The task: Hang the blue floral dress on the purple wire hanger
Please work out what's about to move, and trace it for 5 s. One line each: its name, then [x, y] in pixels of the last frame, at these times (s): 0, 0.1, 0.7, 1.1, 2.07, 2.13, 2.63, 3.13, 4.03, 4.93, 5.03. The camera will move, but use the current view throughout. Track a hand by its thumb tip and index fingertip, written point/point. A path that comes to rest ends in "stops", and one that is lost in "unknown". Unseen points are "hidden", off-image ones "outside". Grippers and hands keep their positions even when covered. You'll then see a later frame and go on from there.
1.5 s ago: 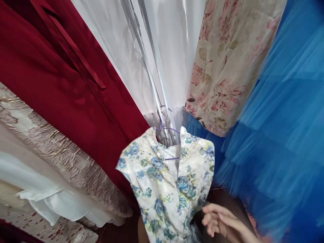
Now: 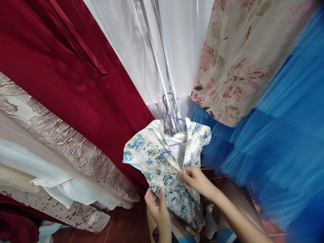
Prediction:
blue floral dress: [170, 169] [171, 169] [181, 156] [182, 158] [180, 153] [180, 153] [187, 154] [191, 174] [214, 193] [187, 162] [186, 162]
left hand: [163, 191]/[151, 188] [169, 189]/[157, 185] [190, 180]/[195, 179] [195, 189]/[203, 185] [151, 123]/[154, 127] [144, 121]/[148, 126] [143, 143]/[144, 144] [162, 154]/[165, 161] [203, 193]/[202, 191] [164, 174]/[159, 179] [158, 166]/[153, 166]
right hand: [181, 173]/[184, 182] [178, 175]/[182, 184] [183, 155]/[184, 164] [173, 128]/[175, 139] [175, 148]/[182, 154] [176, 150]/[183, 156] [175, 161]/[180, 166] [192, 172]/[197, 178] [225, 166]/[230, 171] [188, 124]/[183, 121] [188, 125]/[183, 121]

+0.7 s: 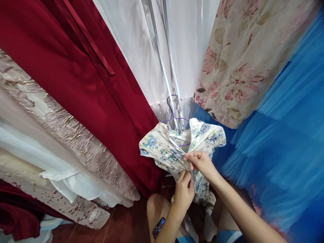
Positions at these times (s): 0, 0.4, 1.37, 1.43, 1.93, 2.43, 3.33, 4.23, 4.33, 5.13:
blue floral dress: [182, 155] [183, 157] [182, 151] [182, 151] [188, 154] [192, 173] [214, 191] [188, 161] [187, 161] [184, 155]
left hand: [190, 179]/[195, 178] [196, 188]/[203, 185] [155, 122]/[158, 126] [148, 120]/[152, 125] [145, 142]/[146, 143] [164, 152]/[166, 159] [203, 192]/[202, 190] [165, 173]/[160, 177] [159, 164]/[154, 164] [153, 123]/[153, 121]
right hand: [184, 153]/[185, 162] [176, 127]/[178, 138] [177, 147]/[184, 153] [178, 149]/[185, 155] [177, 159]/[181, 165] [193, 172]/[197, 177] [225, 165]/[229, 170] [190, 125]/[185, 121] [190, 125]/[185, 122] [194, 125]/[190, 120]

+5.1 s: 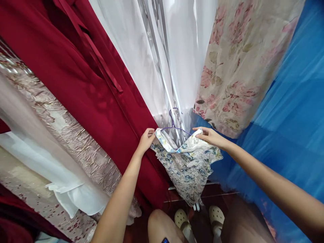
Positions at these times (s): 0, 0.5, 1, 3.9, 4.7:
blue floral dress: [187, 165] [186, 167] [191, 175] [181, 170] [195, 166]
purple wire hanger: [175, 131] [171, 128] [162, 153] [187, 133] [187, 133]
left hand: [157, 134]/[157, 131] [148, 147]/[149, 147] [157, 164]/[153, 156] [173, 192]/[172, 188] [197, 188]/[200, 192]
right hand: [196, 136]/[192, 131] [216, 129]/[214, 132] [203, 134]/[206, 143] [194, 176]/[197, 180] [198, 183]/[203, 189]

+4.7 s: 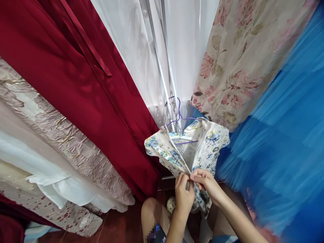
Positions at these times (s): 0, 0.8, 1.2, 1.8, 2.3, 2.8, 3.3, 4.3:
blue floral dress: [188, 159] [182, 158] [185, 154] [194, 158] [204, 163] [206, 187] [215, 218] [218, 207]
left hand: [189, 180]/[192, 183] [183, 161]/[183, 152] [178, 130]/[179, 133] [155, 146]/[156, 150] [187, 162]/[190, 166] [201, 178]/[205, 174] [202, 222]/[203, 191] [164, 214]/[166, 219]
right hand: [191, 175]/[195, 181] [186, 138]/[189, 142] [184, 140]/[188, 144] [189, 164]/[193, 169] [208, 174]/[210, 175] [202, 169]/[197, 185] [227, 209]/[217, 211] [262, 195]/[241, 199]

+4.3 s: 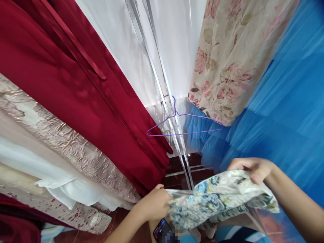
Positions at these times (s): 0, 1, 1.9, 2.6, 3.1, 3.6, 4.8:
blue floral dress: [218, 199] [182, 153] [182, 171] [189, 153] [180, 155] [191, 160] [205, 164]
purple wire hanger: [179, 124] [179, 124] [179, 124] [179, 124] [179, 124] [179, 124] [188, 140]
left hand: [167, 209]/[169, 214] [153, 135]/[153, 137] [152, 131]/[155, 130] [141, 139]/[143, 139] [138, 145]/[137, 145] [158, 158]/[154, 155] [192, 156]/[184, 138]
right hand: [257, 185]/[238, 190] [201, 147]/[202, 147] [212, 131]/[208, 130] [221, 137]/[210, 139] unknown

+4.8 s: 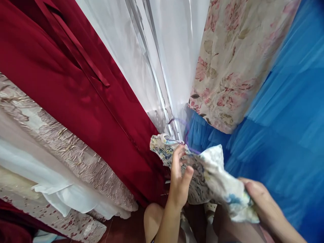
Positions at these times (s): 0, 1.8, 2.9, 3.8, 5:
blue floral dress: [205, 174] [173, 180] [166, 166] [174, 164] [173, 169]
purple wire hanger: [187, 148] [156, 131] [165, 137] stops
left hand: [191, 166]/[184, 146] [122, 172]/[135, 159] [150, 175]/[149, 170] [181, 196]/[176, 186] [187, 193]/[189, 195]
right hand: [241, 184]/[236, 197] [202, 120]/[201, 125] [177, 183]/[178, 178] [183, 193]/[188, 203] [172, 141]/[170, 145]

